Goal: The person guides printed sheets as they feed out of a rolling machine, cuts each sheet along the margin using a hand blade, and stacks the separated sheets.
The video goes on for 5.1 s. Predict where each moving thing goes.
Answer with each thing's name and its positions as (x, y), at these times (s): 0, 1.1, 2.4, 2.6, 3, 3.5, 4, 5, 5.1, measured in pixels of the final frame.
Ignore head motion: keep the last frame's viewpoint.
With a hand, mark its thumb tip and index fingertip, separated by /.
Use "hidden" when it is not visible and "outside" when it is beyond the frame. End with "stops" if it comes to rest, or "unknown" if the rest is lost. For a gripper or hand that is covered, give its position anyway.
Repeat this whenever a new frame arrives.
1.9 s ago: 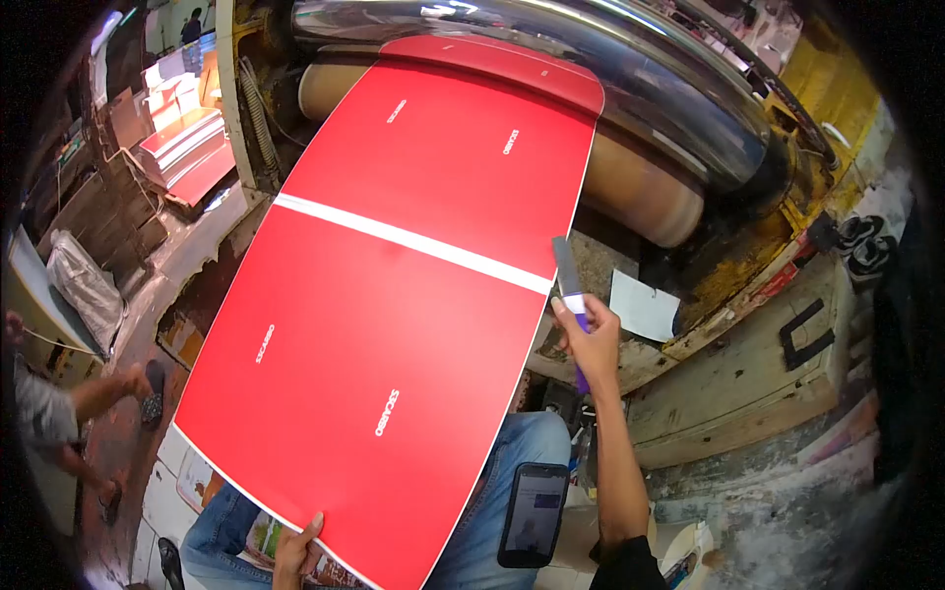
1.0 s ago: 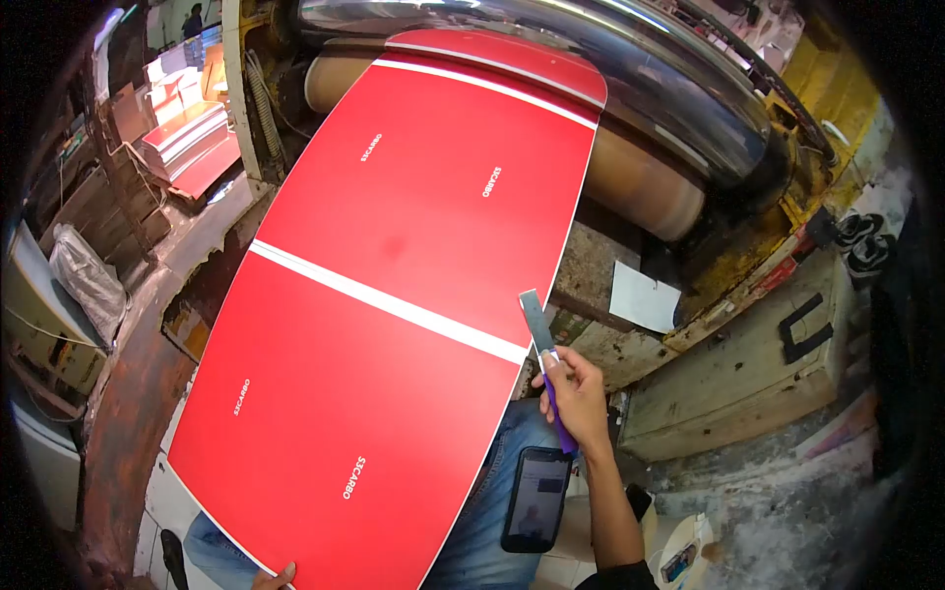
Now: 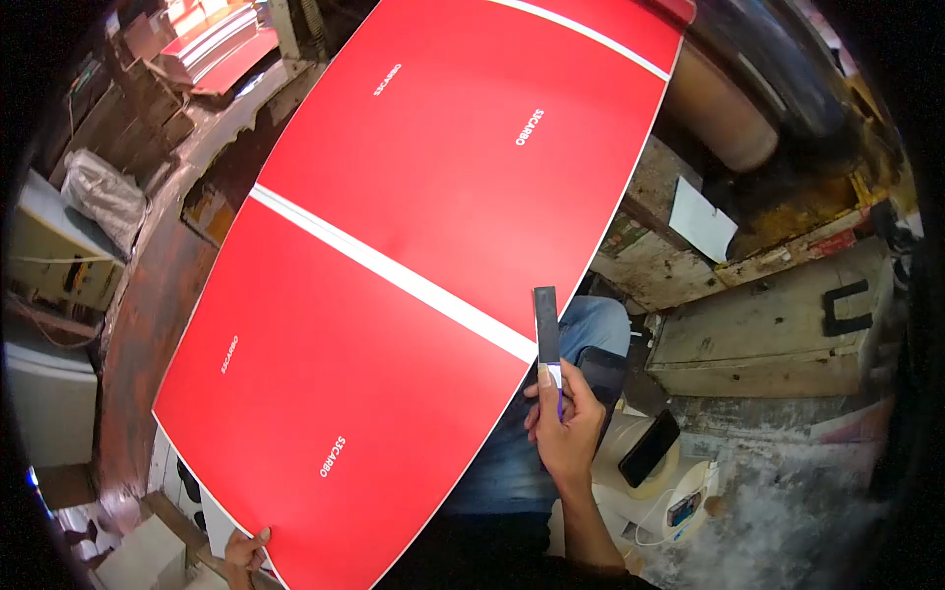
hand blade with purple handle: (551, 369) (527, 411) (579, 348) (569, 340) (530, 368) (524, 406) (493, 458) (607, 262) (648, 229)
red printed sheet: (313, 401) (251, 421) hidden hidden hidden hidden hidden hidden hidden
red printed sheet: (455, 136) (388, 198) (323, 360) (311, 381) (292, 401) (265, 368) hidden hidden hidden
red printed sheet: (613, 22) (517, 3) (473, 92) (465, 101) (452, 125) (436, 161) (419, 196) (366, 298) (362, 306)
red printed sheet: hidden hidden outside outside outside outside outside (507, 41) (502, 45)
left hand: (266, 532)/(265, 511) (238, 524)/(232, 503) (295, 511)/(281, 485) (282, 527)/(268, 502) (279, 507)/(266, 484) (266, 460)/(255, 440) (298, 309)/(314, 302) (324, 470)/(309, 445) (322, 484)/(308, 459)
right hand: (544, 378)/(544, 359) (524, 394)/(501, 360) (582, 349)/(577, 327) (573, 339)/(569, 318) (543, 352)/(524, 321) (525, 398)/(517, 362) (502, 452)/(482, 411) (603, 259)/(593, 255) (634, 250)/(651, 222)

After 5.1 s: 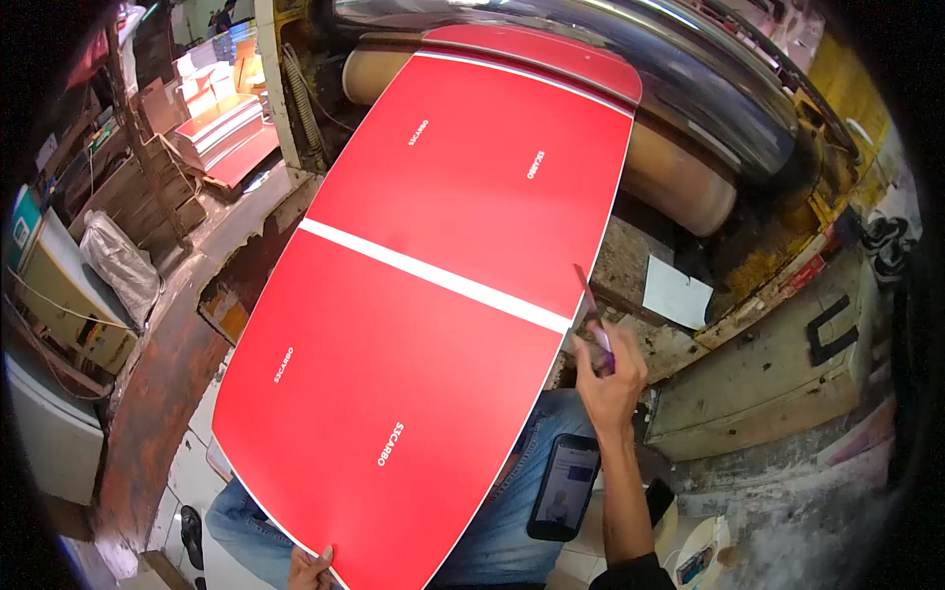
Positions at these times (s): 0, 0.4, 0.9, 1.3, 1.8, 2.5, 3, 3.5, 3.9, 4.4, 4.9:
hand blade with purple handle: (595, 324) (553, 346) (541, 402) (515, 471) (546, 393) (602, 292) (588, 284) (552, 355) (550, 410) (647, 454) (623, 476)
red printed sheet: (362, 406) (336, 426) (319, 382) (316, 379) hidden hidden hidden hidden hidden hidden hidden
red printed sheet: (470, 165) (457, 193) (430, 229) (404, 257) (405, 304) (394, 363) (346, 411) (340, 359) (343, 364) (308, 374) hidden
red printed sheet: hidden (519, 76) (503, 86) (487, 87) (494, 116) (489, 146) (477, 182) (470, 220) (461, 245) (436, 282) (402, 314)
left hand: (325, 555)/(313, 534) (298, 559)/(293, 549) (314, 462)/(311, 452) (351, 406)/(326, 387) (393, 437)/(390, 424) (359, 498)/(353, 477) (322, 533)/(311, 516) (332, 420)/(324, 413) (343, 377)/(283, 362) (393, 374)/(397, 361) (365, 428)/(363, 407)
right hand: (585, 345)/(598, 318) (565, 352)/(544, 326) (537, 393)/(522, 374) (519, 468)/(496, 436) (552, 403)/(542, 390) (602, 289)/(595, 286) (583, 289)/(566, 273) (562, 357)/(543, 340) (556, 399)/(534, 383) (603, 468)/(612, 459) (576, 499)/(591, 484)

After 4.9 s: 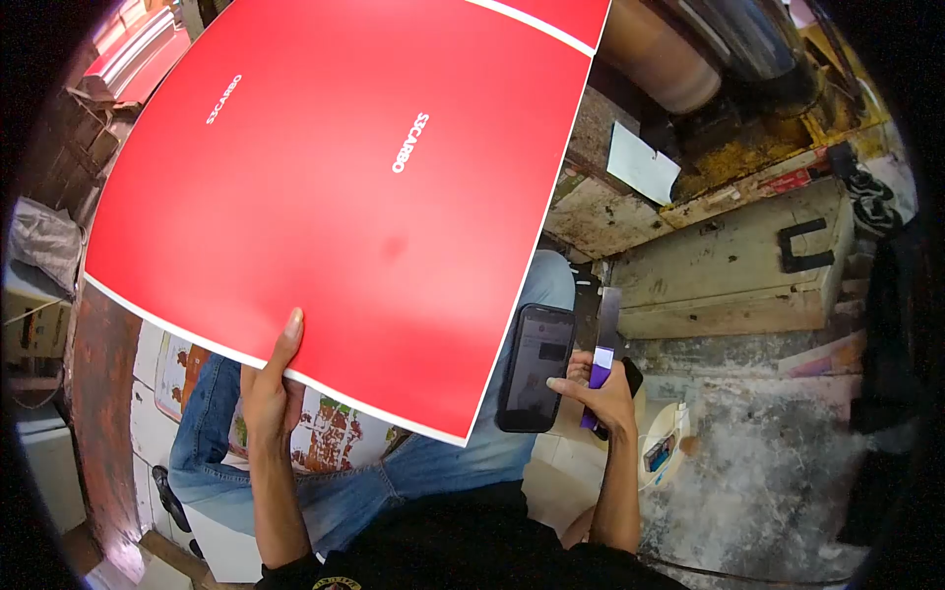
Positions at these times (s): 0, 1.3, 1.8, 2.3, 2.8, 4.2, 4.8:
hand blade with purple handle: (602, 358) (604, 355) (533, 292) (495, 327) (498, 292) (457, 442) (541, 262)
red printed sheet: (325, 170) (287, 307) (272, 360) (255, 409) (249, 439) (215, 147) hidden
red printed sheet: (561, 12) (437, 94) (399, 67) (370, 111) (294, 135) (190, 263) (263, 332)
red printed sheet: hidden hidden hidden outside outside (349, 20) (404, 37)
left hand: (291, 326)/(287, 299) (252, 476)/(244, 451) (242, 516)/(230, 488) (248, 552)/(235, 526) (245, 558)/(235, 543) (224, 326)/(234, 309) (242, 487)/(227, 464)
right hand: (552, 385)/(566, 367) (558, 384)/(576, 336) (534, 277)/(525, 259) (495, 332)/(489, 319) (510, 289)/(472, 259) (430, 424)/(402, 386) (544, 262)/(533, 251)

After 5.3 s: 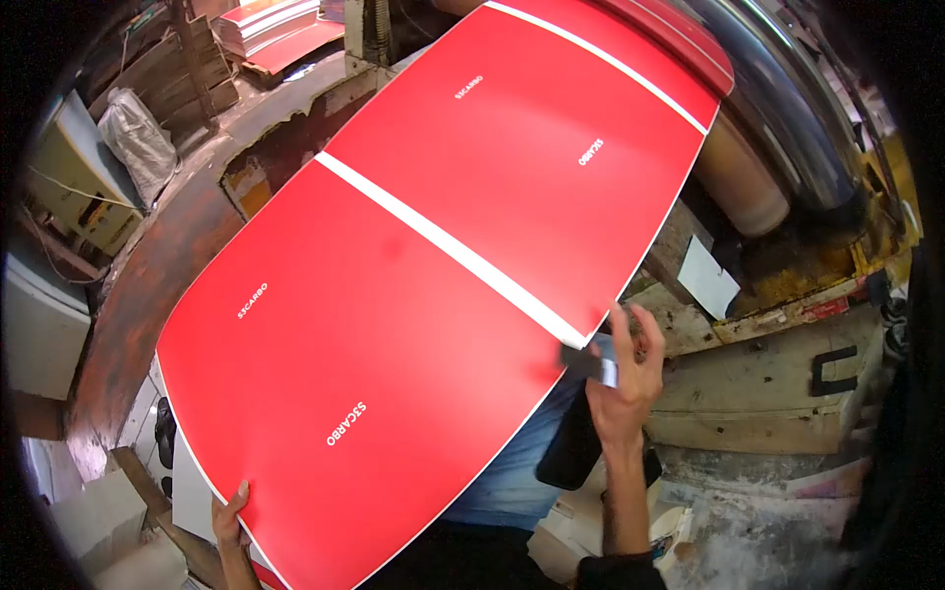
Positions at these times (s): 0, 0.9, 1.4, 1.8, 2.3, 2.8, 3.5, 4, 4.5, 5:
hand blade with purple handle: (602, 369) hidden hidden hidden (592, 420) (402, 505) (590, 403) (631, 337) (621, 381) (479, 440)
red printed sheet: (325, 361) (326, 240) (330, 240) (332, 241) (335, 241) (243, 178) (243, 178) (243, 178) hidden hidden
red printed sheet: (517, 140) (415, 166) (404, 185) (397, 199) (389, 214) (337, 303) (309, 399) (250, 352) (337, 255) (303, 157)
red printed sheet: (628, 41) (478, 24) (464, 55) (455, 76) (446, 100) (515, 108) (504, 169) (465, 148) (434, 168) (421, 257)
red printed sheet: hidden hidden hidden hidden hidden outside (621, 39) (568, 23) (553, 15) (577, 60)
left hand: (239, 488)/(227, 459) (329, 277)/(310, 285) unknown
right hand: (603, 351)/(611, 313) (555, 337)/(552, 325) unknown

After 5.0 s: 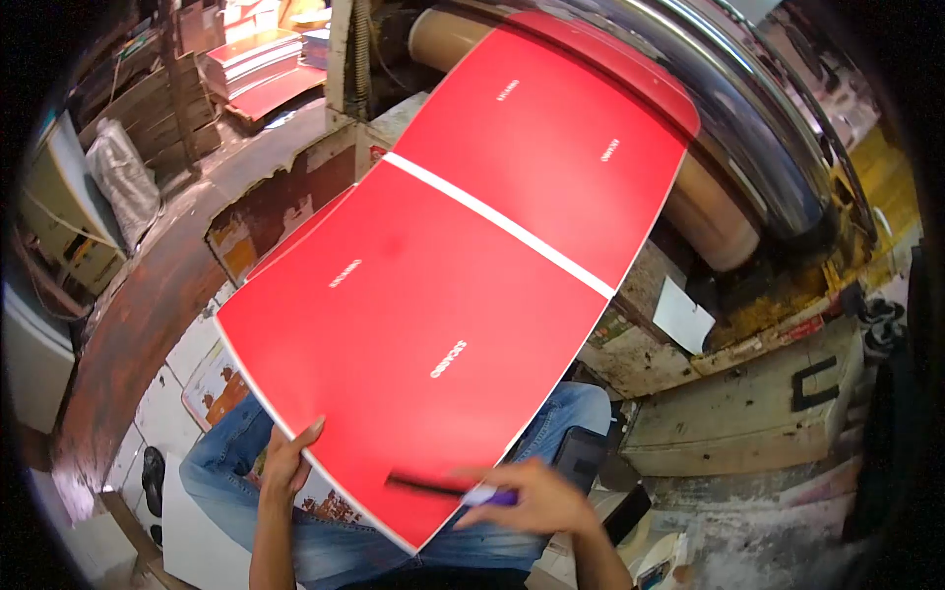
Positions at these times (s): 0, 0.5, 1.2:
hand blade with purple handle: (470, 494) (589, 359) (586, 350)
red printed sheet: (406, 332) (380, 369) (296, 400)
red printed sheet: (546, 140) (536, 164) (517, 191)
left hand: (320, 422)/(311, 394) (280, 468)/(267, 437) (235, 484)/(222, 464)
right hand: (484, 497)/(469, 469) (595, 349)/(588, 342) (580, 358)/(574, 328)

